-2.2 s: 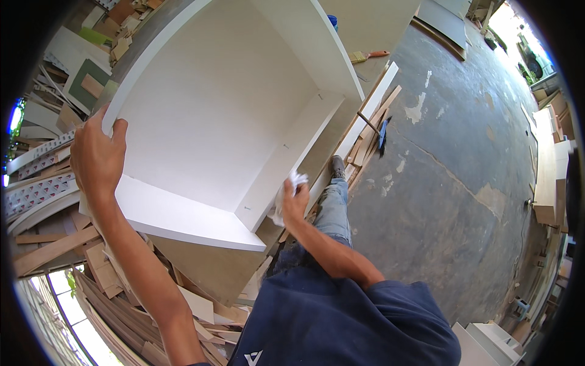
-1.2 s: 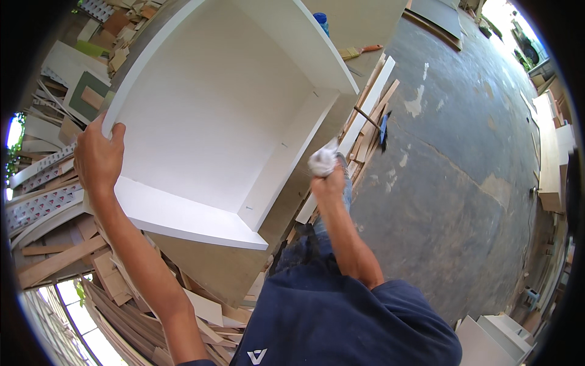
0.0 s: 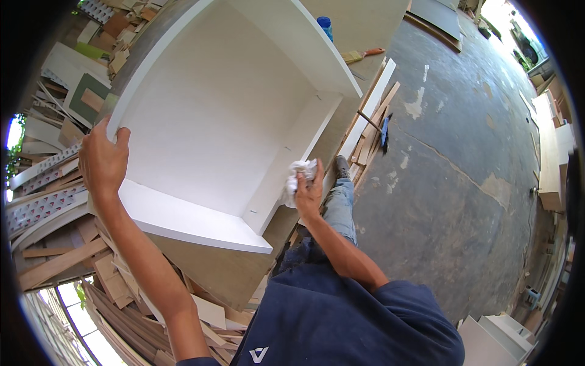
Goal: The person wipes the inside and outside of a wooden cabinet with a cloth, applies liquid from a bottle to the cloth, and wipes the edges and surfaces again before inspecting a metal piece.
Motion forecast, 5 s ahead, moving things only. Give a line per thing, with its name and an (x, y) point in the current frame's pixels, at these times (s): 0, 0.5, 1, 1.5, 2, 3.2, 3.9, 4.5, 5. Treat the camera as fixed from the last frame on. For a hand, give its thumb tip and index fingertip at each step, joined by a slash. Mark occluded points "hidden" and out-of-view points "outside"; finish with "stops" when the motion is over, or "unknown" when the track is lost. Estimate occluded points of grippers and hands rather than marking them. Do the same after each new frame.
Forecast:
white cloth: (299, 178) (290, 195) (289, 198) (293, 192) (291, 193) (288, 197) (292, 189) (288, 193) (285, 196)
right hand: (300, 173)/(309, 165) (291, 180)/(297, 187) (289, 182)/(296, 188) (288, 182)/(295, 188) (289, 193)/(291, 188) stops

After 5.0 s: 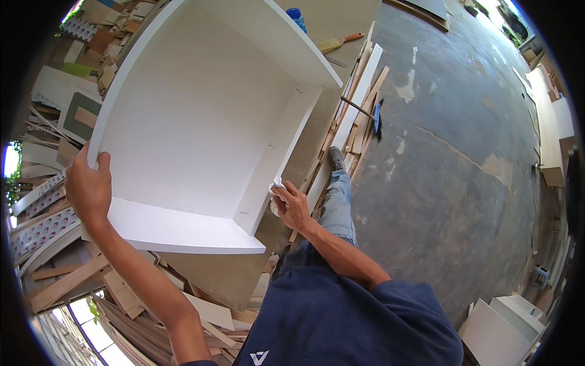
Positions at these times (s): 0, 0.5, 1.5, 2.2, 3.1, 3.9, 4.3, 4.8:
white wooden cabinet box: (208, 126) (210, 125) (208, 123) (202, 120) (214, 115) (230, 148) stops
white cloth: (276, 192) (276, 190) (312, 128) (317, 104) (322, 71) (386, 80) (390, 91) (393, 86)
left hand: (100, 152)/(92, 140) (100, 151)/(92, 139) (98, 151)/(91, 142) (95, 159)/(87, 150) (124, 145)/(120, 142) (163, 135)/(145, 136) (304, 50)/(265, 40) (320, 46)/(295, 44)
right hand: (279, 191)/(276, 183) (279, 190)/(275, 182) (310, 110)/(314, 109) (310, 100)/(314, 89) (311, 76)/(319, 67) (400, 75)/(391, 70) (406, 81)/(395, 75) (407, 76)/(393, 75)

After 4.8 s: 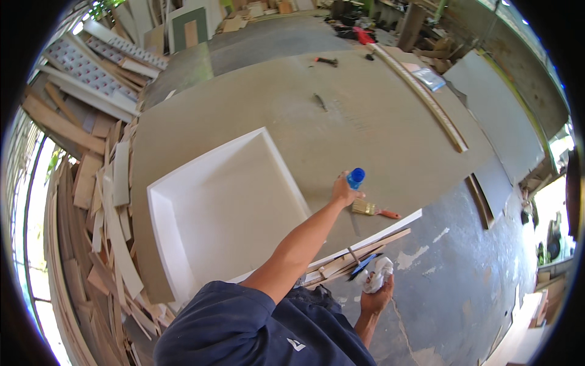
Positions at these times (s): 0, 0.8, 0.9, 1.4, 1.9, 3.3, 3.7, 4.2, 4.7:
white cloth: (377, 274) (365, 237) (361, 238) (355, 239) (359, 234) (318, 261) (315, 253) stops
blue plastic bottle: (354, 180) (350, 200) (348, 199) (343, 194) (337, 201) stops
left hand: (363, 196)/(350, 176) (339, 210)/(356, 197) (337, 207)/(353, 197) (339, 201)/(346, 195) (334, 207)/(343, 202) (344, 215)/(334, 195) stops
right hand: (393, 275)/(386, 265) (370, 235)/(372, 225) (366, 234)/(367, 225) (361, 237)/(362, 228) (368, 232)/(366, 222) (317, 270)/(324, 251) (317, 262)/(320, 245) stops

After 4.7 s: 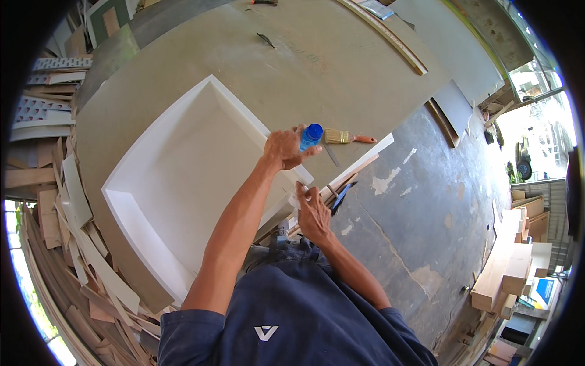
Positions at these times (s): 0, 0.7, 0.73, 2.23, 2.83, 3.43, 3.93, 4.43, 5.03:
white wooden cabinet box: (206, 183) (206, 183) (206, 183) (195, 188) (188, 196) stops
white cloth: (297, 197) (292, 198) (288, 202) (189, 251) (204, 273) (138, 201) (150, 223) (202, 277) (176, 229)
left hand: (320, 150)/(302, 131) (312, 149)/(301, 114) (311, 147)/(300, 111) (176, 269)/(164, 259) (207, 280)/(182, 278) (208, 280)/(194, 271) (220, 280)/(198, 272) (218, 288)/(207, 280) (181, 289)/(173, 281)
right hand: (303, 209)/(300, 184) (297, 212)/(292, 191) (291, 215)/(288, 196) (179, 248)/(170, 234) (206, 269)/(188, 272) (146, 205)/(135, 202) (163, 226)/(152, 232) (204, 258)/(188, 276) (179, 223)/(172, 213)

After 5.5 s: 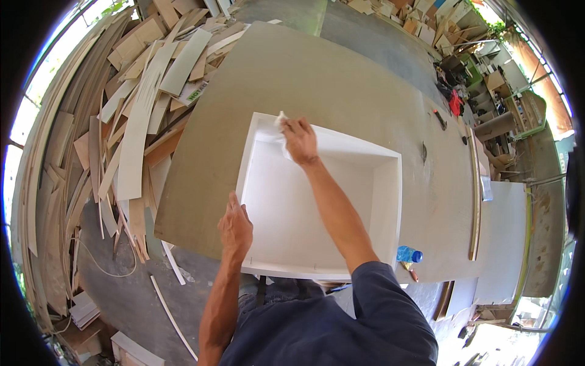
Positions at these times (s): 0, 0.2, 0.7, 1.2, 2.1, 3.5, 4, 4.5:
white cloth: (282, 128) (346, 148) (250, 120) (376, 149) (384, 151) (257, 247) (339, 242) hidden
left hand: (242, 208)/(230, 191) (238, 209)/(228, 195) (232, 208)/(223, 195) (233, 209)/(224, 195) (231, 204)/(223, 192) (232, 202)/(228, 196) (231, 198)/(225, 192) (223, 204)/(210, 190)
right hand: (288, 133)/(285, 125) (358, 150)/(356, 143) (264, 127)/(259, 117) (375, 156)/(375, 146) (386, 155)/(385, 153) (263, 252)/(252, 253) (344, 238)/(335, 237) (343, 344)/(344, 339)

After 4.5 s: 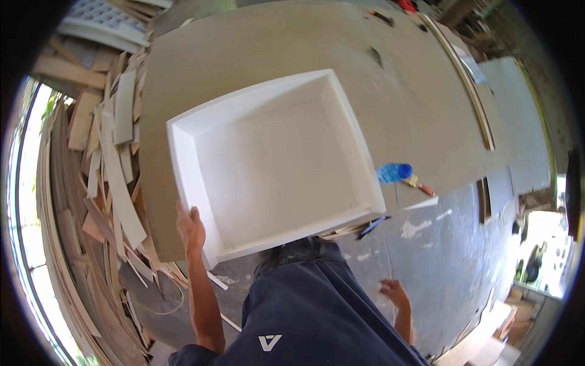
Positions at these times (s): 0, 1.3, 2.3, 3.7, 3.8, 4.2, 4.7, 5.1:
white wooden cabinet box: (272, 165) (264, 163) (259, 149) (247, 172) (243, 183) (228, 238) (249, 220) (314, 309)
white cloth: hidden (384, 196) (377, 228) (399, 171) stops
thin flat metal blade: (397, 192) (397, 192) (397, 192) (397, 192) (394, 188) (397, 201) (321, 339) (310, 293)
left hand: (194, 207)/(180, 200) (175, 158)/(151, 146) (171, 94)/(181, 77) (111, 224)/(118, 196) (112, 233)/(117, 209) (120, 262)/(108, 241) (138, 281)/(122, 267) (282, 336)/(282, 340)
right hand: (381, 292)/(380, 286) (393, 194)/(388, 194) (389, 226)/(383, 219) (385, 192)/(393, 189) (383, 193)/(390, 191) (390, 203)/(393, 202) (308, 328)/(310, 323) (298, 279)/(300, 278)

